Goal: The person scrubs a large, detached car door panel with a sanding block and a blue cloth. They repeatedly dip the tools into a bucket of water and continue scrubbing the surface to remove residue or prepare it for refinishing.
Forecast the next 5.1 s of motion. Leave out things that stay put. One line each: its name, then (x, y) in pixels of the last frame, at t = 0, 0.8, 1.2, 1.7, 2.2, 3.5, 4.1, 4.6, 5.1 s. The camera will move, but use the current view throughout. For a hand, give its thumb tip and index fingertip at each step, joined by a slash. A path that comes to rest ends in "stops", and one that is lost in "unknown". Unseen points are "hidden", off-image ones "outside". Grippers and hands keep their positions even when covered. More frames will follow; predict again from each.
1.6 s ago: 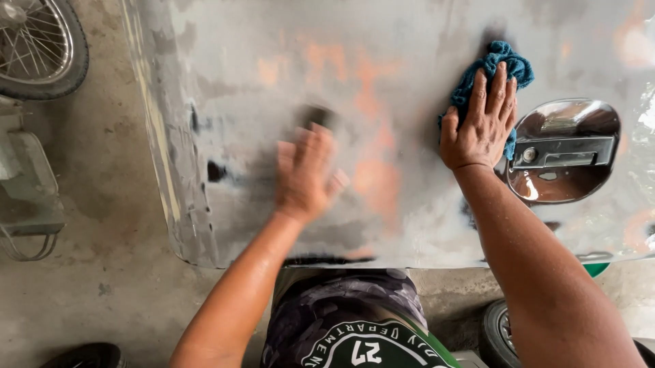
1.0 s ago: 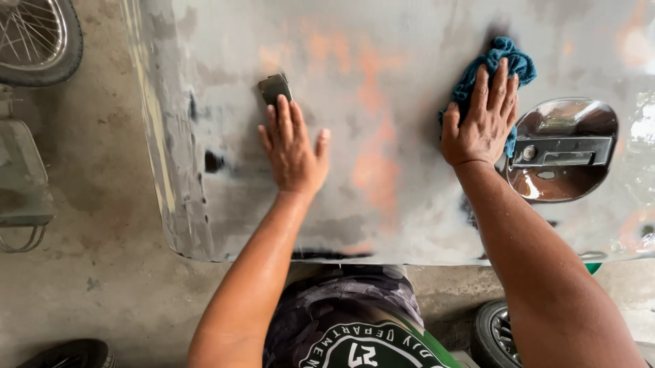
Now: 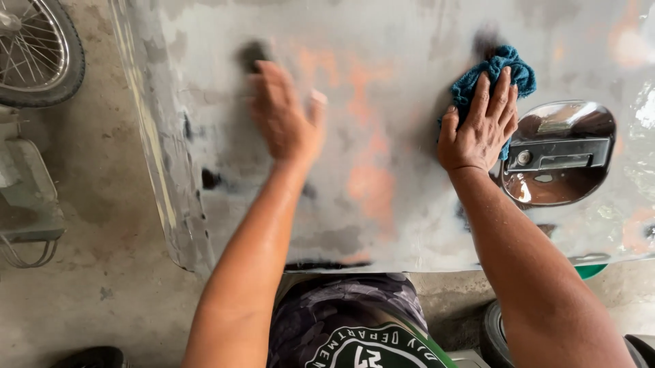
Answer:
dark sanding block: (256, 60) (334, 19) (366, 98) (321, 129) (326, 110) (346, 124) (303, 150) (408, 192) (428, 211)
blue cloth: (492, 90) (495, 91) (492, 90) (493, 91) (492, 92) (492, 92) (493, 92) (352, 158) (375, 144)
left hand: (318, 94)/(277, 64) (381, 74)/(359, 30) (373, 162)/(373, 119) (348, 183)/(332, 142) (355, 165)/(346, 126) (361, 184)/(352, 141) (342, 195)/(309, 165) (369, 246)/(357, 226) (401, 155)/(353, 125)
right hand: (453, 111)/(485, 72) (458, 110)/(483, 78) (456, 111)/(481, 78) (453, 111)/(479, 74) (454, 111)/(482, 74) (453, 112)/(480, 74) (457, 109)/(481, 71) (340, 211)/(325, 184) (415, 228)/(421, 190)

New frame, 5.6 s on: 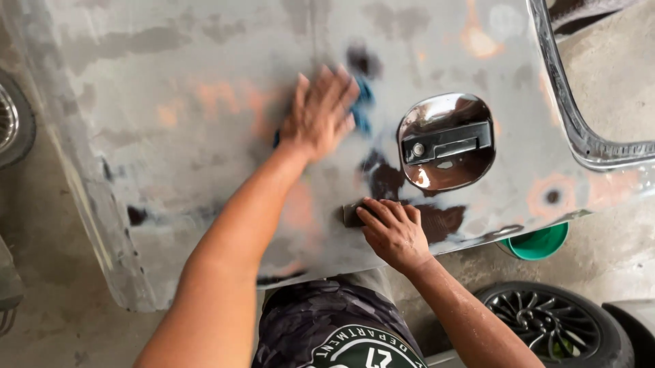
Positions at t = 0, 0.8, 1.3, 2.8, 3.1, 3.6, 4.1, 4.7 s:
dark sanding block: (357, 215) (327, 182) (339, 124) (389, 30) (300, 102) (352, 25) (378, 17) (291, 138)
blue cloth: (336, 108) (208, 109) (192, 90) (233, 89) stops
left hand: (352, 122)/(354, 85) (226, 109)/(188, 88) (211, 81)/(165, 69) (266, 94)/(235, 53) stops
right hand: (369, 230)/(361, 209) (350, 200)/(334, 181) (365, 162)/(342, 130) (390, 57)/(389, 27) (328, 118)/(311, 105) (363, 42)/(350, 27) (379, 41)/(378, 12) (327, 133)/(306, 114)

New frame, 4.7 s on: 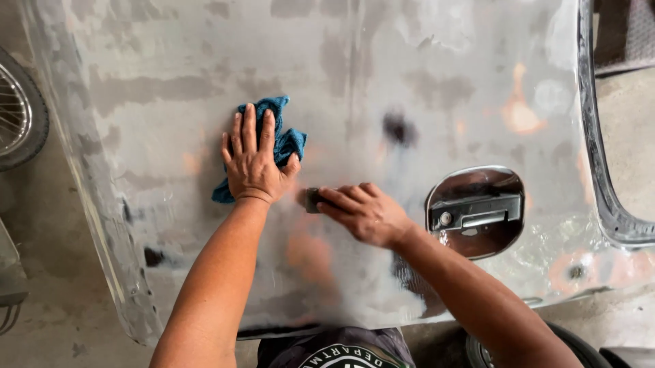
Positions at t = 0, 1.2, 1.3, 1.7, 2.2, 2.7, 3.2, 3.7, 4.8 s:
dark sanding block: (318, 200) (391, 173) (340, 232) (351, 204) (333, 223) (341, 204) (345, 166) (404, 87) (377, 226)
right hand: (356, 196)/(336, 177) (400, 205)/(391, 183) (374, 236)/(351, 223) (370, 231)/(356, 213) (359, 239)/(332, 228) (383, 210)/(360, 196) (371, 184)/(352, 170) (411, 111)/(399, 101) (400, 250)/(383, 234)

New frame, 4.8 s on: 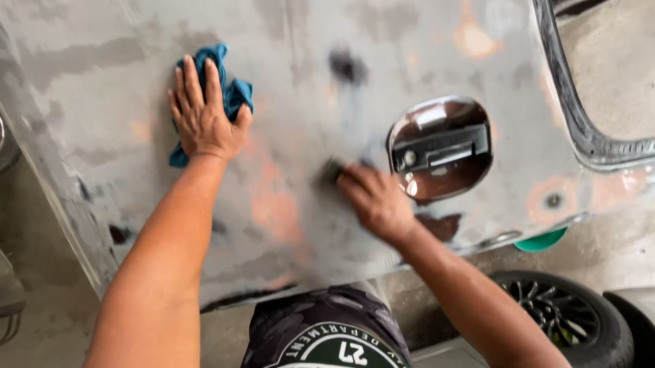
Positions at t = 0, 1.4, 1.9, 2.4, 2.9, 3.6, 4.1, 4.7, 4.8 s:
dark sanding block: (336, 174) (308, 224) (300, 230) (288, 222) (305, 196) (407, 72) (402, 86) (326, 139) (294, 196)
blue cloth: (212, 98) (223, 136) (225, 140) stops
left hand: (247, 106)/(210, 64) (250, 134)/(210, 106) (252, 138)/(212, 109) stops
right hand: (363, 196)/(341, 180) (337, 237)/(316, 232) (325, 243)/(306, 237) (318, 230)/(297, 225) (339, 200)/(315, 193) (408, 93)/(409, 71) (396, 113)/(390, 95) (345, 156)/(335, 143) (324, 193)/(292, 189)

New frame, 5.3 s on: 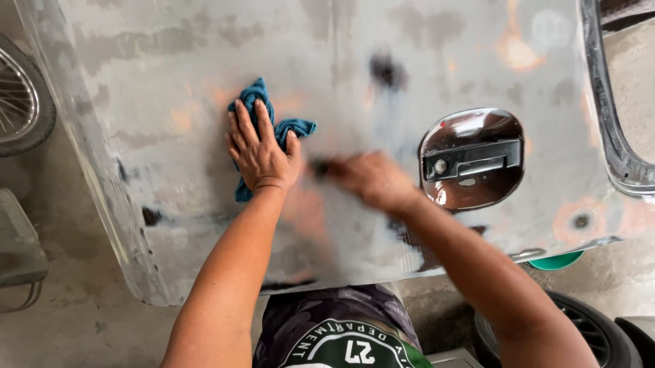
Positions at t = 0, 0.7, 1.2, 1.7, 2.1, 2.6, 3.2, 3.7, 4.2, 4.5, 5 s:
dark sanding block: (324, 169) (375, 194) (387, 211) (423, 202) (414, 224) (332, 232) (283, 236) (390, 271) (504, 344) outside (588, 348)
blue cloth: (264, 132) (320, 77) (337, 186) (337, 199) (360, 229) (369, 220) (367, 243) (446, 305) outside outside outside
left hand: (291, 131)/(256, 98) (353, 84)/(331, 35) (350, 215)/(366, 185) (365, 216)/(377, 195) (377, 242)/(379, 217) (327, 235)/(329, 236) (281, 237)/(284, 238) (389, 275)/(393, 268) (502, 347)/(502, 346) outside (587, 351)/(586, 348)
right hand: (359, 180)/(336, 167) (382, 218)/(377, 200) (396, 232)/(393, 217) (442, 204)/(435, 190) (422, 229)/(420, 209) (370, 242)/(373, 218) (384, 261)/(375, 232) (457, 314)/(461, 297) outside outside outside

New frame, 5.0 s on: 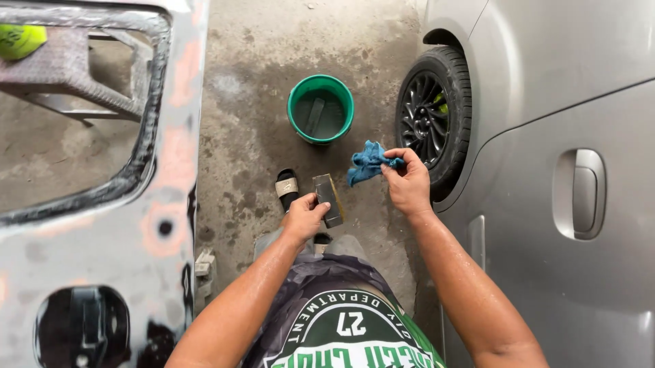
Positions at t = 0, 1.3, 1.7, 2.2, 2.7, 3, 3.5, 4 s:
dark sanding block: (327, 200) (309, 117) (308, 115) (303, 110) (321, 112) (310, 114) (309, 113) (313, 118)
blue cloth: (372, 164) (328, 123) (329, 109) (322, 103) (330, 113) (325, 109) stops
left hand: (328, 204)/(331, 199) (310, 118)/(309, 116) (309, 117)/(308, 116) (305, 114)/(302, 110) (323, 115)/(325, 112) (310, 115)/(309, 113) (309, 116)/(307, 113) (313, 118)/(311, 116)
right hand: (382, 165)/(385, 156) (327, 131)/(325, 125) (331, 120)/(339, 103) (330, 113)/(328, 107) (330, 104)/(329, 110) (323, 117)/(327, 106) (332, 118)/(332, 113) (324, 106)/(328, 106)

